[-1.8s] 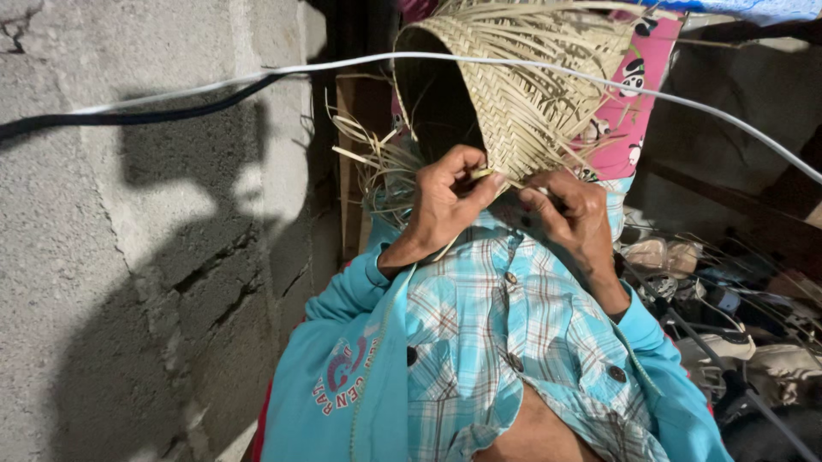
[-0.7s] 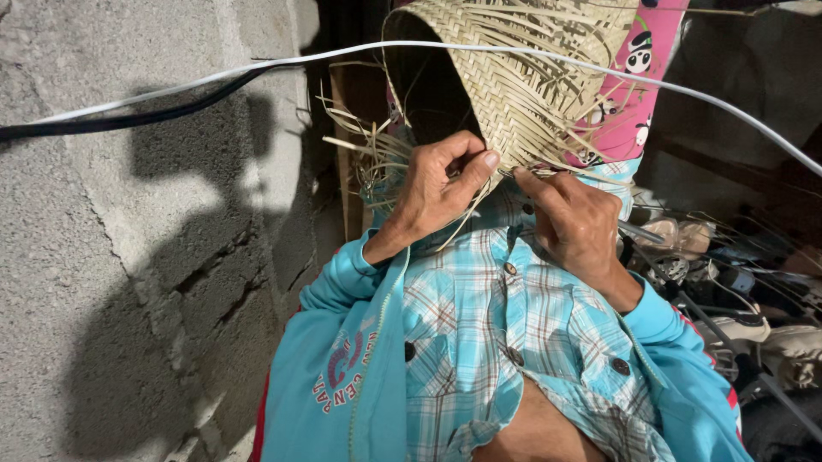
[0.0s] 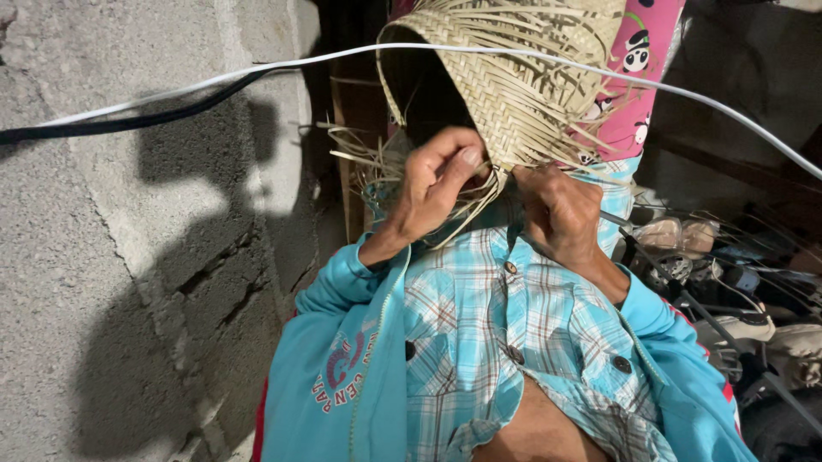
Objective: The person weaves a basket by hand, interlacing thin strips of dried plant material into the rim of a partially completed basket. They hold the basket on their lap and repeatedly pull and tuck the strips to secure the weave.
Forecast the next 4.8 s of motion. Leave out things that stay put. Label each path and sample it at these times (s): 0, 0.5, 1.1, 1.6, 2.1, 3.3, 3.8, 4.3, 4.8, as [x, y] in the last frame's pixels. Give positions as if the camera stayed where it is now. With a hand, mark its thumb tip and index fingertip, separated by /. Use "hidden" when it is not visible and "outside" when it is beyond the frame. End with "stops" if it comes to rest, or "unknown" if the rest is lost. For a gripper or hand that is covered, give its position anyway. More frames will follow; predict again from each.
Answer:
left hand: [478, 152]/[486, 154] [493, 178]/[495, 168] [409, 263]/[415, 270] [486, 166]/[484, 147] [488, 163]/[489, 163] [483, 171]/[496, 158] [507, 176]/[498, 166] [476, 171]/[473, 168] [485, 164]/[486, 157]
right hand: [525, 183]/[521, 176] [529, 179]/[524, 169] [522, 176]/[523, 166] [520, 173]/[529, 165] [523, 170]/[530, 165] [517, 172]/[519, 162] [516, 176]/[519, 164] [518, 172]/[515, 159] [516, 168]/[519, 160]

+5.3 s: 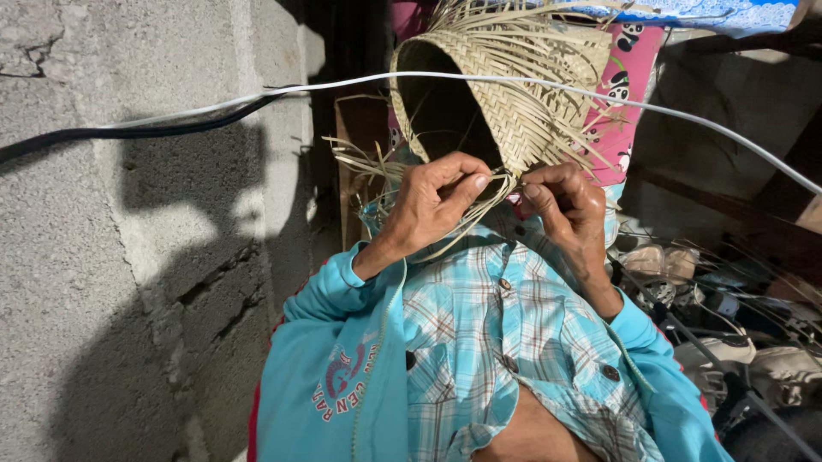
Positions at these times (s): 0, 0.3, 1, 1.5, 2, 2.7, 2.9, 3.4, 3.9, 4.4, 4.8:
thin metal weaving tool: [607, 231] [609, 232] [614, 234] [613, 242] [619, 252] hidden hidden hidden hidden hidden [688, 260]
left hand: [485, 181]/[488, 177] [488, 178]/[490, 174] [514, 175]/[489, 176] [504, 184]/[507, 181] [503, 191]/[505, 195] [507, 202]/[509, 207] [490, 177]/[493, 182] [490, 144]/[487, 138] [499, 159]/[519, 154] [501, 146]/[501, 160] [518, 159]/[513, 165]
right hand: [529, 188]/[531, 185] [531, 188]/[532, 186] [526, 204]/[513, 181] [529, 209]/[515, 184] [547, 229]/[516, 187] [565, 241]/[537, 200] [608, 240]/[583, 195] [672, 169]/[668, 154] [610, 135]/[604, 104] [610, 219]/[601, 203] [569, 206]/[551, 180]

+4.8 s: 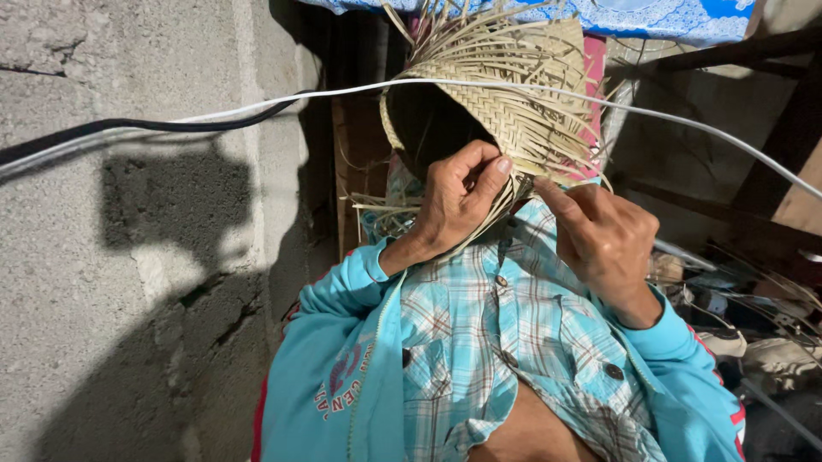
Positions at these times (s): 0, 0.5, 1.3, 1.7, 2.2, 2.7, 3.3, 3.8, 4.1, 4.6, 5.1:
thin metal weaving tool: [673, 250] [659, 247] [644, 244] [637, 239] [628, 223] [620, 220] [618, 224] [622, 218] [622, 213] [624, 210] [628, 217]
left hand: [507, 161]/[503, 169] [510, 164]/[501, 170] [504, 155]/[489, 172] [504, 156]/[504, 164] [501, 158]/[502, 170] [501, 157]/[499, 162] [493, 188]/[494, 178] [499, 169]/[493, 166] [503, 168]/[498, 166] [500, 171]/[497, 167] [503, 162]/[490, 149]
right hand: [559, 205]/[539, 180] [552, 202]/[532, 175] [550, 203]/[525, 167] [540, 191]/[525, 166] [540, 191]/[522, 167] [534, 193]/[520, 167] [535, 175]/[528, 167] [533, 174]/[532, 168] [534, 175]/[528, 168] stops

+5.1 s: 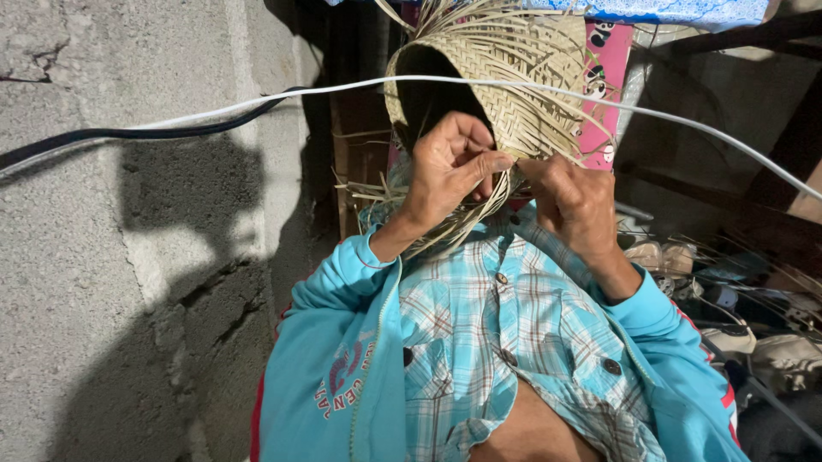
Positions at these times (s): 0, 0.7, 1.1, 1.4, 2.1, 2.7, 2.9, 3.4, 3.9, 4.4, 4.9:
thin metal weaving tool: [629, 212] [628, 208] [628, 205] [627, 206] [629, 221] [685, 262] [703, 275] [639, 231] [638, 229] [616, 216] [617, 217]
left hand: [501, 157]/[488, 143] [499, 166]/[494, 161] [496, 159]/[491, 155] [499, 153]/[486, 138] [504, 169]/[508, 163] [501, 170]/[501, 169] [479, 155]/[454, 175] [497, 150]/[493, 156] [495, 157]/[487, 167] [498, 155]/[510, 153] [490, 173]/[502, 159]
right hand: [536, 171]/[523, 166] [537, 174]/[529, 163] [537, 177]/[525, 160] [531, 187]/[519, 162] [540, 195]/[511, 162] [574, 222]/[537, 179] [619, 221]/[594, 177] [551, 200]/[519, 165] [541, 207]/[508, 166] [533, 193]/[512, 161] [541, 183]/[522, 156]

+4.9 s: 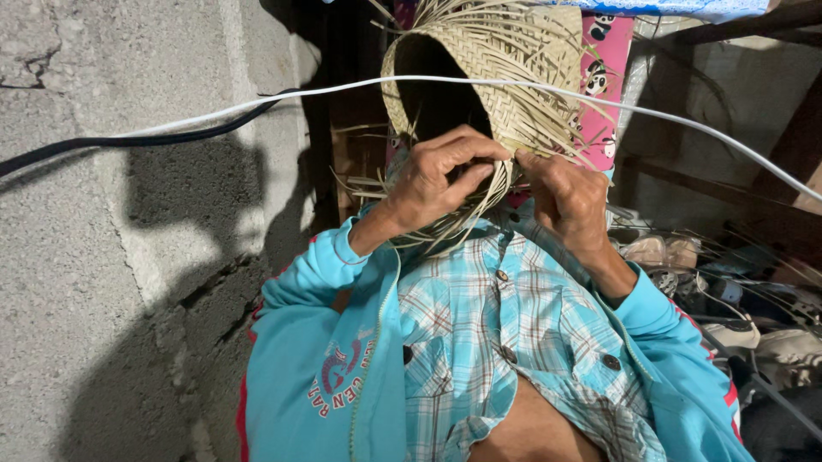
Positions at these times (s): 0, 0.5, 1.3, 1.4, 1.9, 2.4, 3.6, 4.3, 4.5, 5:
thin metal weaving tool: [618, 216] hidden hidden hidden hidden hidden hidden hidden hidden [632, 248]
left hand: [490, 171]/[501, 157] [499, 199]/[490, 188] [498, 159]/[494, 157] [491, 160]/[489, 161] [491, 159]/[489, 160] [492, 159]/[490, 160] [503, 158]/[496, 154] [509, 181]/[515, 156] [504, 164]/[507, 176] [514, 175]/[501, 192]
right hand: [541, 181]/[522, 154] [532, 172]/[521, 150] [528, 166]/[526, 155] [528, 164]/[528, 158] [528, 168]/[526, 159] [531, 166]/[529, 158] [535, 172]/[528, 161] [535, 195]/[517, 164] [540, 198]/[517, 162] [558, 220]/[524, 176]

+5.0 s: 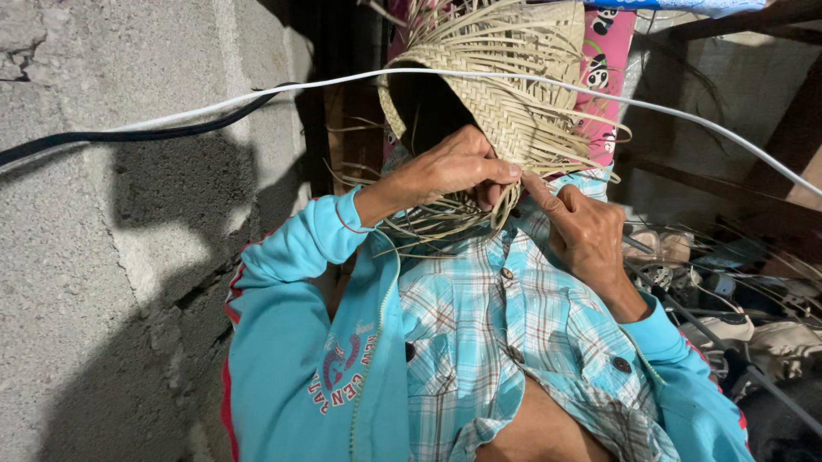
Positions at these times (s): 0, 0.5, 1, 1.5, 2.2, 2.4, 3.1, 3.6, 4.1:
partly woven straw basket: [485, 92] [484, 93] [479, 93] [478, 84] [479, 83] [480, 82] [481, 77] stops
thin metal weaving tool: [637, 245] [630, 236] hidden hidden [638, 229] [636, 229] [613, 215] stops
left hand: [518, 172]/[504, 189] [513, 176]/[517, 177] [502, 156]/[494, 177] [505, 145]/[502, 154] [509, 149]/[509, 152] [505, 152]/[492, 161] [484, 142]/[487, 135] [497, 238]/[500, 218] [496, 158]/[493, 158]
right hand: [561, 217]/[529, 173] [553, 210]/[520, 175] [599, 223]/[583, 179] [679, 200]/[695, 170] [548, 195]/[524, 163] [542, 195]/[520, 165] [533, 176]/[523, 158] [533, 172]/[527, 155] [525, 165]/[525, 154]

